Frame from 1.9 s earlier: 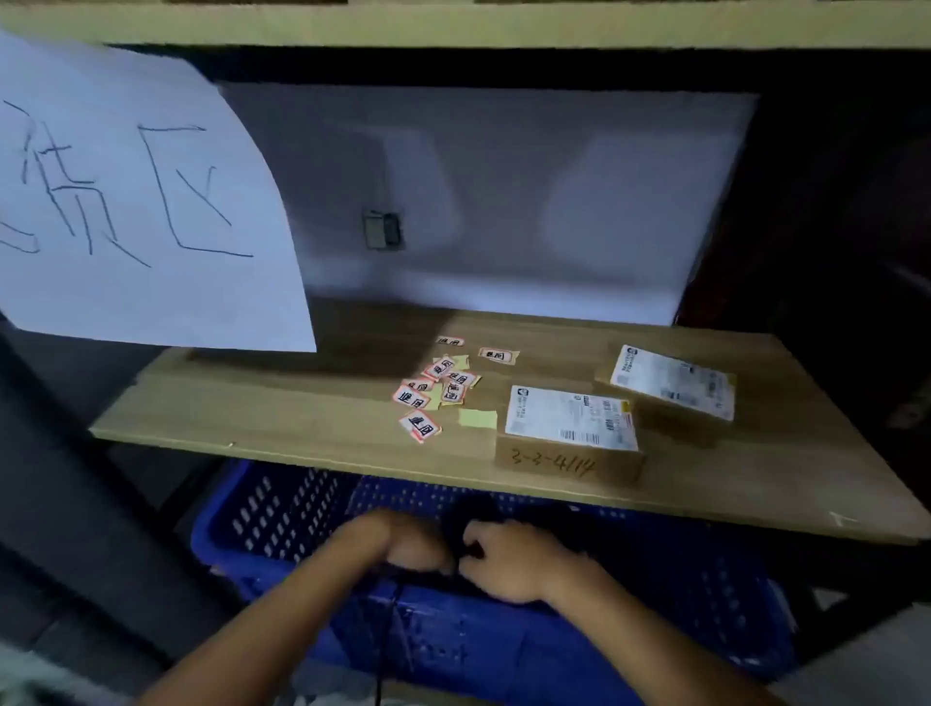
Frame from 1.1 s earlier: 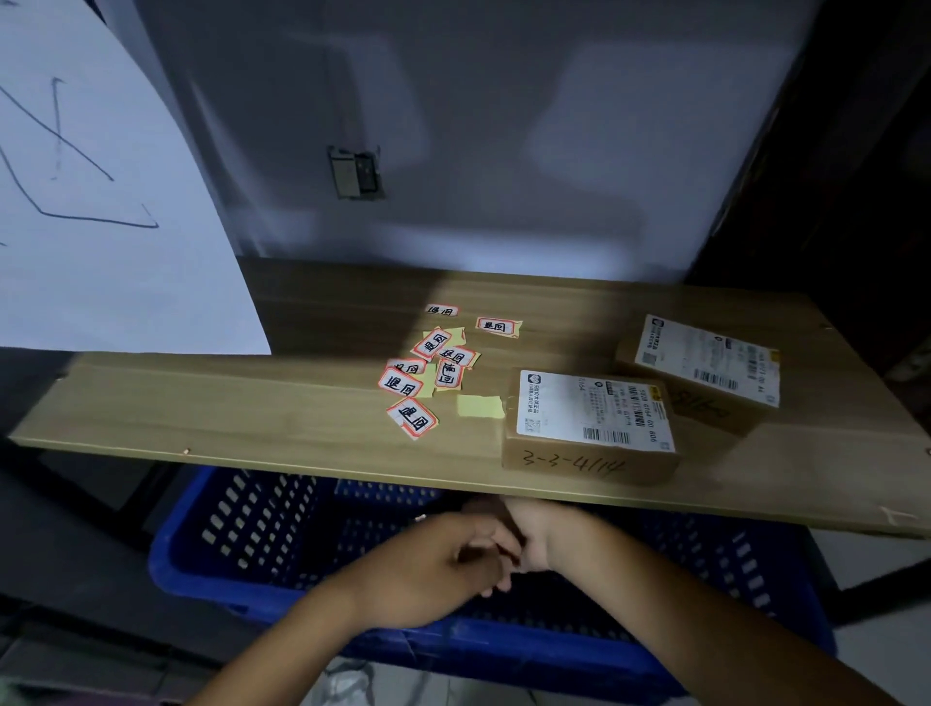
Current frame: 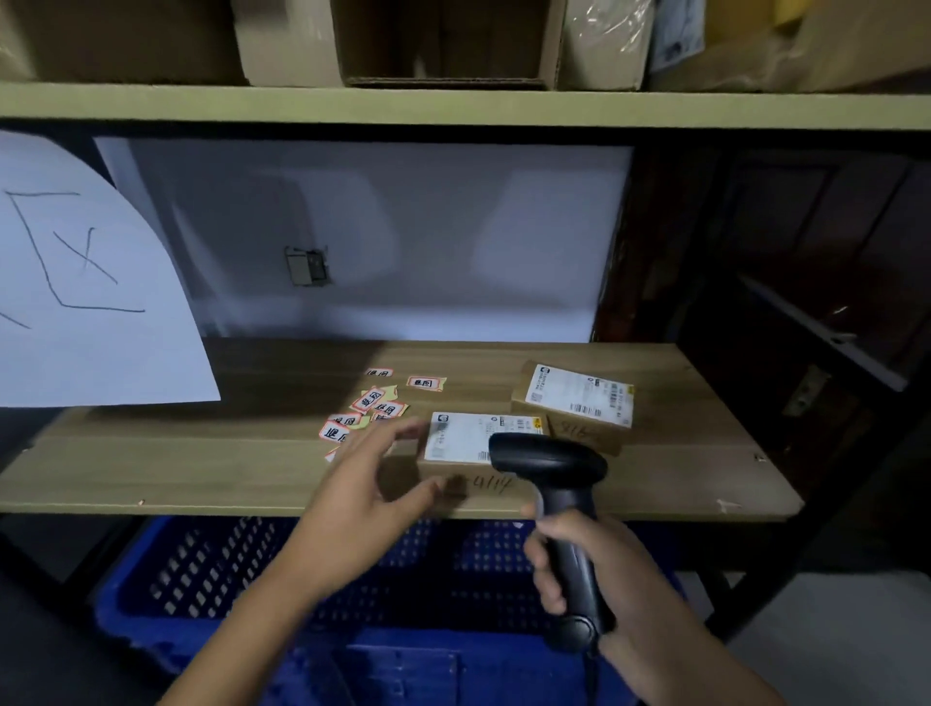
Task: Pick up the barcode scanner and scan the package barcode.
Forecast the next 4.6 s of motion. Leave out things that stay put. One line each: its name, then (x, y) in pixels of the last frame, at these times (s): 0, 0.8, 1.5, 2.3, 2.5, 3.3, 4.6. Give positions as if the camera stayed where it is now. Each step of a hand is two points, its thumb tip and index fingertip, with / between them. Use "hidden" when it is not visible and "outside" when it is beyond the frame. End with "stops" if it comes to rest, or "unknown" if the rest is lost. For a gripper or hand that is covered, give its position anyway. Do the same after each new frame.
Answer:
black handheld barcode scanner: (560, 509) (512, 434) (496, 406) (481, 409) (480, 408) (471, 396) (581, 420)
small cardboard package marked 3-3-4114: (480, 457) (450, 422) (433, 375) (436, 375) (437, 375) (435, 371) (441, 366)
left hand: (443, 485)/(433, 421) (459, 440)/(444, 398) (427, 415)/(410, 361) (430, 414)/(415, 359) (430, 414)/(420, 356) (428, 412)/(428, 358) (528, 387)/(541, 342)
right hand: (523, 519)/(510, 512) (491, 424)/(488, 407) (463, 418)/(466, 445) (447, 425)/(454, 422) (449, 423)/(451, 426) (444, 414)/(454, 395) (544, 436)/(550, 432)

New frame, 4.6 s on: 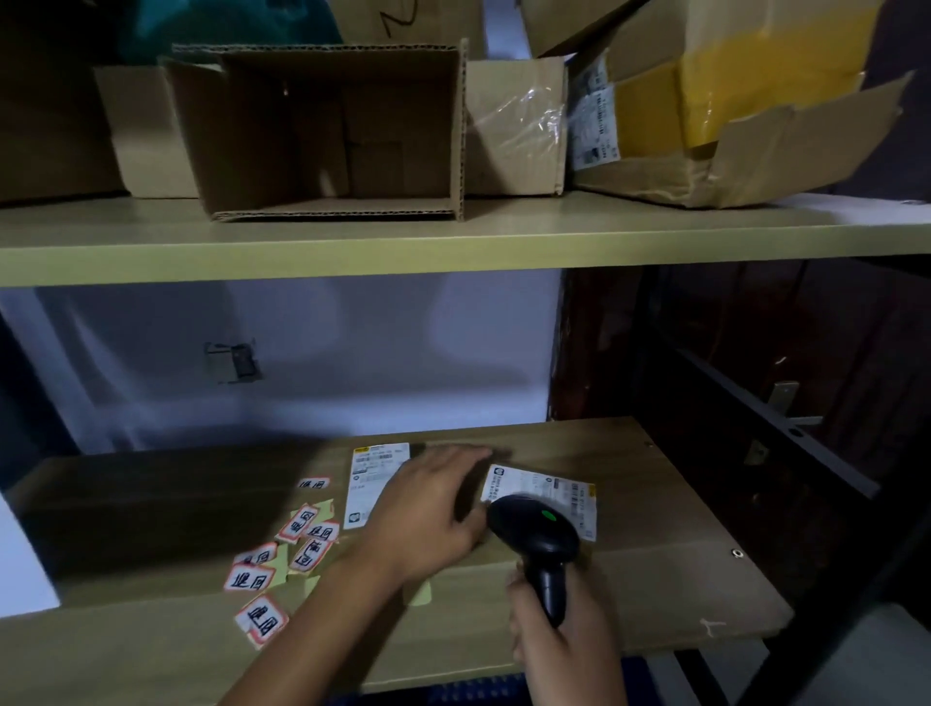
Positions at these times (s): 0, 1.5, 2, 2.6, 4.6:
black handheld barcode scanner: (540, 553) (561, 509) (540, 509) (541, 517) (542, 525)
small cardboard package with white shipping label: (545, 502) (497, 490) (473, 475) (474, 475) (482, 475)
left hand: (480, 505)/(490, 447) (509, 511)/(466, 464) (482, 499)/(457, 454) (485, 496)/(459, 453) (485, 491)/(469, 457)
right hand: (499, 582)/(507, 568) (534, 511)/(532, 489) (501, 533)/(505, 522) (502, 540)/(510, 530) (516, 562)/(524, 563)

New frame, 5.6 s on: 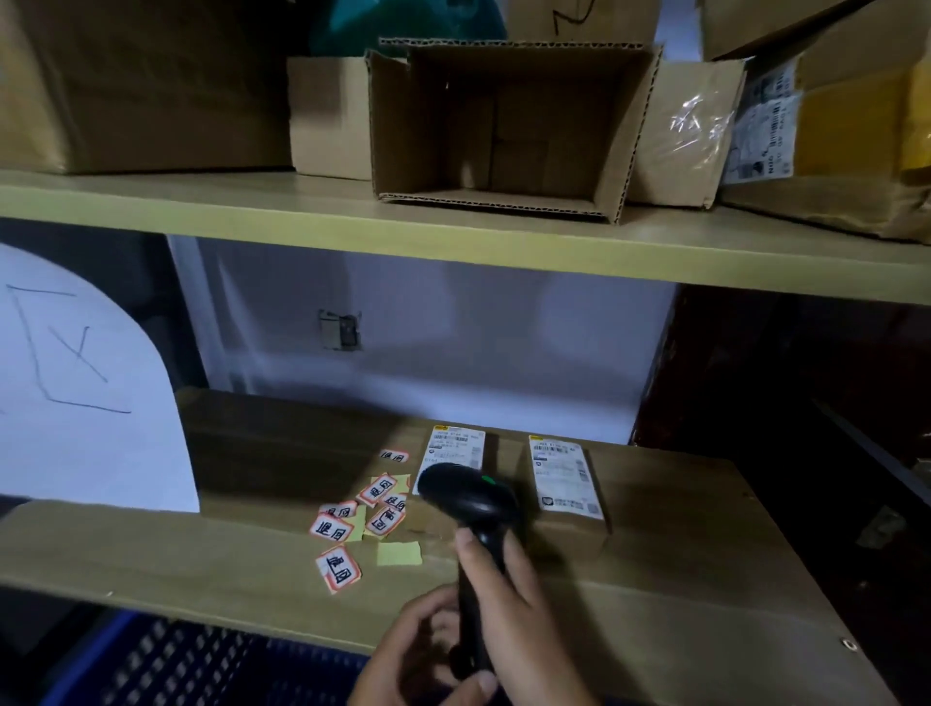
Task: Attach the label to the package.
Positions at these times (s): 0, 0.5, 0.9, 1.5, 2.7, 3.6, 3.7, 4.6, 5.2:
black handheld barcode scanner: (477, 539) (426, 603) (389, 651) outside hidden hidden hidden hidden hidden
red-bordered handwritten sticker: (330, 528) (330, 528) (330, 528) (330, 528) (332, 535) (411, 516) (422, 518) (448, 506) (440, 511)

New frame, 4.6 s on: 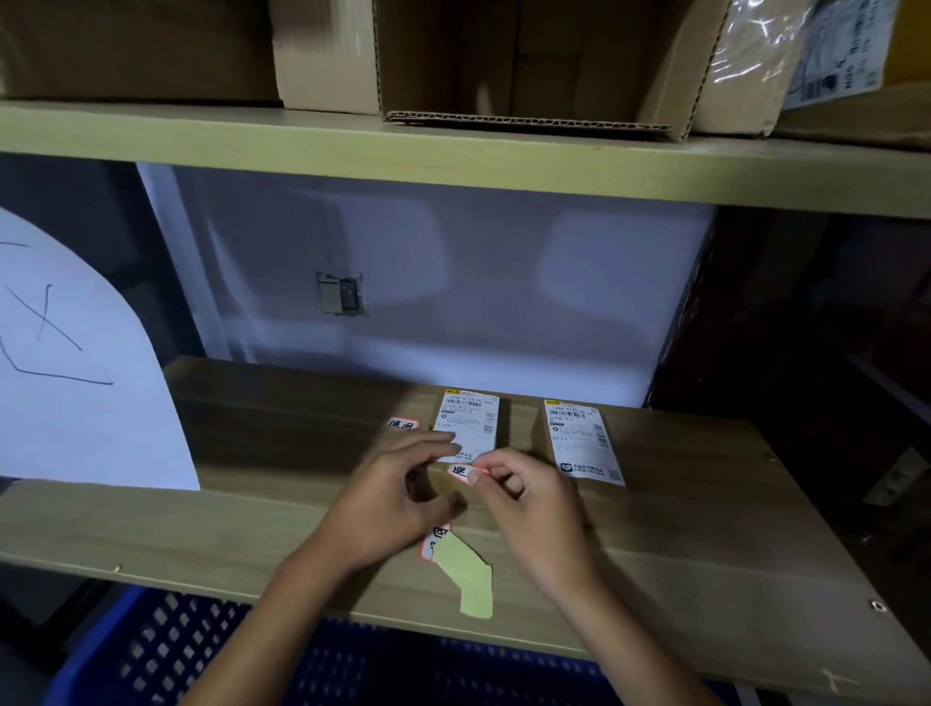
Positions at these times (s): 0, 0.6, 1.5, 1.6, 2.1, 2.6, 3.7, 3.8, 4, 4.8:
red-bordered handwritten sticker: (433, 543) (433, 543) (433, 543) (433, 543) (433, 543) (434, 531) (506, 501) (537, 493) (608, 492) (621, 505)
left hand: (456, 498)/(460, 445) (450, 487)/(454, 447) (457, 475)/(459, 449) (455, 474)/(461, 446) (363, 452)/(381, 430) (337, 511)/(354, 499) (483, 495)/(491, 500) (511, 490)/(518, 496) (601, 508)/(592, 509) (605, 518)/(598, 465)
right hand: (472, 474)/(470, 474) (466, 482)/(464, 479) (481, 473)/(487, 471) (485, 473)/(488, 474) (490, 484)/(490, 467) (413, 537)/(421, 510) (520, 500)/(525, 485) (548, 499)/(562, 469) (593, 503)/(599, 500) (631, 511)/(633, 506)

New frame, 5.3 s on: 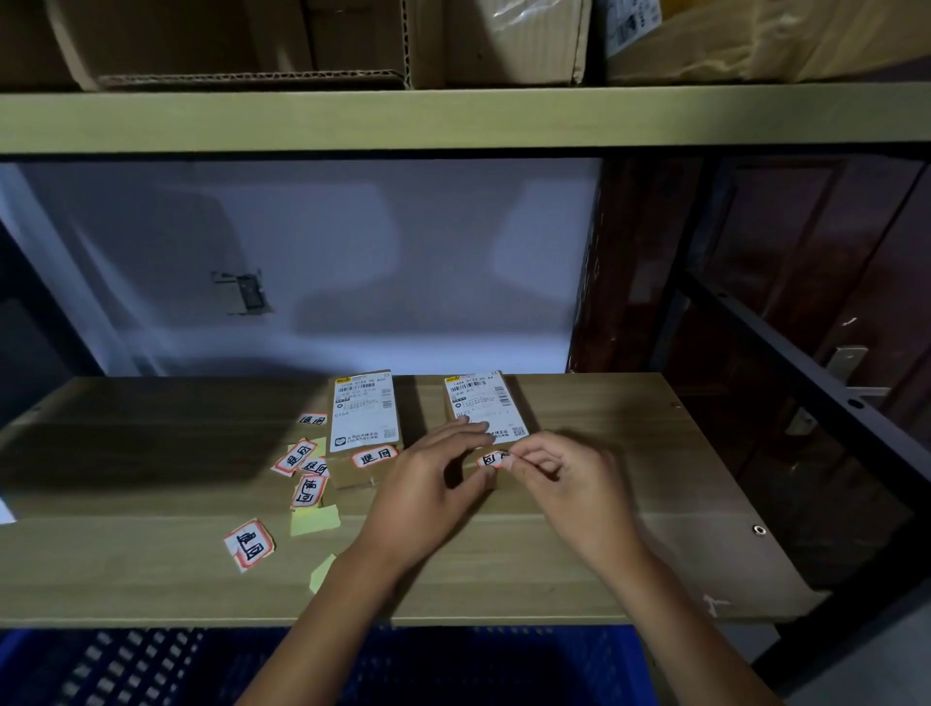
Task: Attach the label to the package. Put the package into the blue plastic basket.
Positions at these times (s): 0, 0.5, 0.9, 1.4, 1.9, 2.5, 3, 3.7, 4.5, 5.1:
small cardboard package marked 3-3-4114: (364, 426) (364, 426) (364, 426) (364, 426) (364, 426) (395, 418) (386, 396) (355, 403) stops
small cardboard package with white shipping label: (486, 422) (486, 422) (486, 422) (486, 422) (485, 422) (463, 412) (478, 413) (486, 409) (507, 518) (499, 683)
red-bordered handwritten sticker: (374, 456) (374, 456) (374, 456) (374, 456) (374, 456) (397, 450) (375, 442) (345, 429) stops
red-bordered handwritten sticker: (495, 459) (502, 455) (500, 457) (498, 454) (489, 451) (464, 442) (467, 438) (487, 432) (518, 600) outside
left hand: (492, 469)/(493, 434) (492, 465)/(494, 435) (492, 458)/(493, 435) (498, 462)/(490, 429) (320, 399)/(329, 406) (378, 416)/(383, 413) (434, 444)/(436, 411) (439, 389)/(470, 394) (429, 558)/(461, 526) outside
right hand: (509, 464)/(509, 462) (512, 466)/(515, 426) (514, 464)/(517, 429) (514, 454)/(522, 420) (509, 414)/(497, 418) (480, 403)/(480, 387) (502, 418)/(500, 414) (514, 402)/(505, 391) (555, 534)/(532, 500) outside

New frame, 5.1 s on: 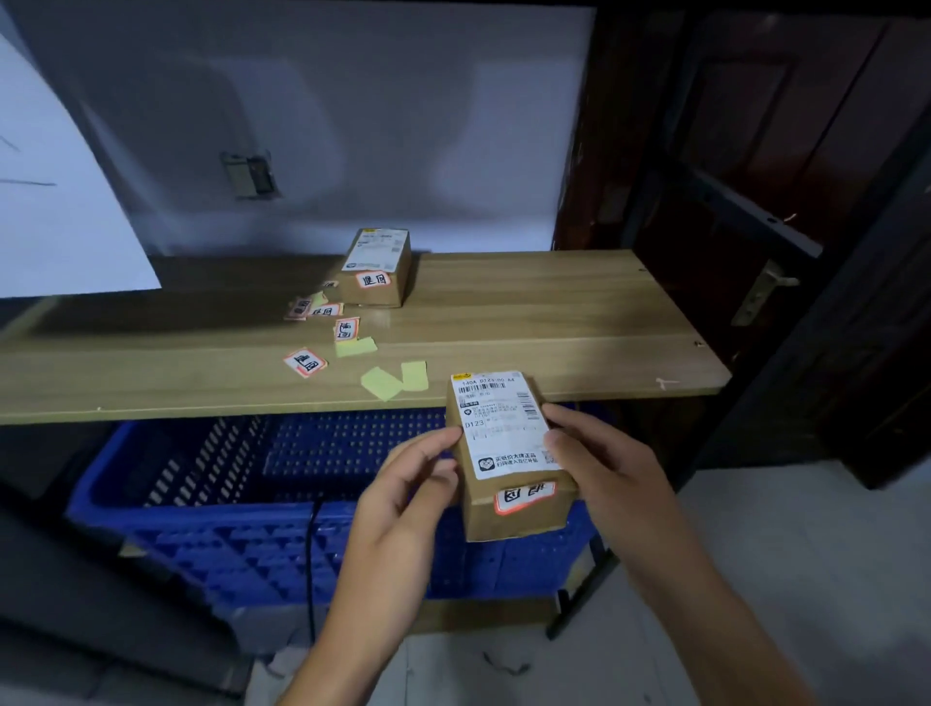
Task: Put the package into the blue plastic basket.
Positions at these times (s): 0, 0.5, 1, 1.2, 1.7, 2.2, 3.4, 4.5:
small cardboard package marked 3-3-4114: (375, 266) (375, 266) (375, 266) (375, 266) (379, 264) (388, 259) (455, 446) (440, 452)
small cardboard package with white shipping label: (508, 451) (482, 482) (430, 430) stops
red-bordered handwritten sticker: (372, 280) (372, 280) (372, 280) (372, 280) (375, 281) (390, 273) (475, 498) hidden
red-bordered handwritten sticker: (524, 496) (481, 492) hidden hidden hidden hidden hidden hidden
left hand: (442, 468)/(466, 434) (425, 481)/(446, 455) (433, 421)/(446, 443) (400, 367)/(424, 376) (342, 250)/(351, 244) (359, 256)/(377, 251) (413, 469)/(417, 432) (407, 444)/(429, 453)
right hand: (551, 433)/(539, 404) (517, 454)/(501, 458) (495, 432)/(471, 426) (488, 343)/(470, 342) (400, 265)/(404, 265) (412, 257)/(390, 250) (505, 460)/(475, 437) (492, 454)/(473, 444)

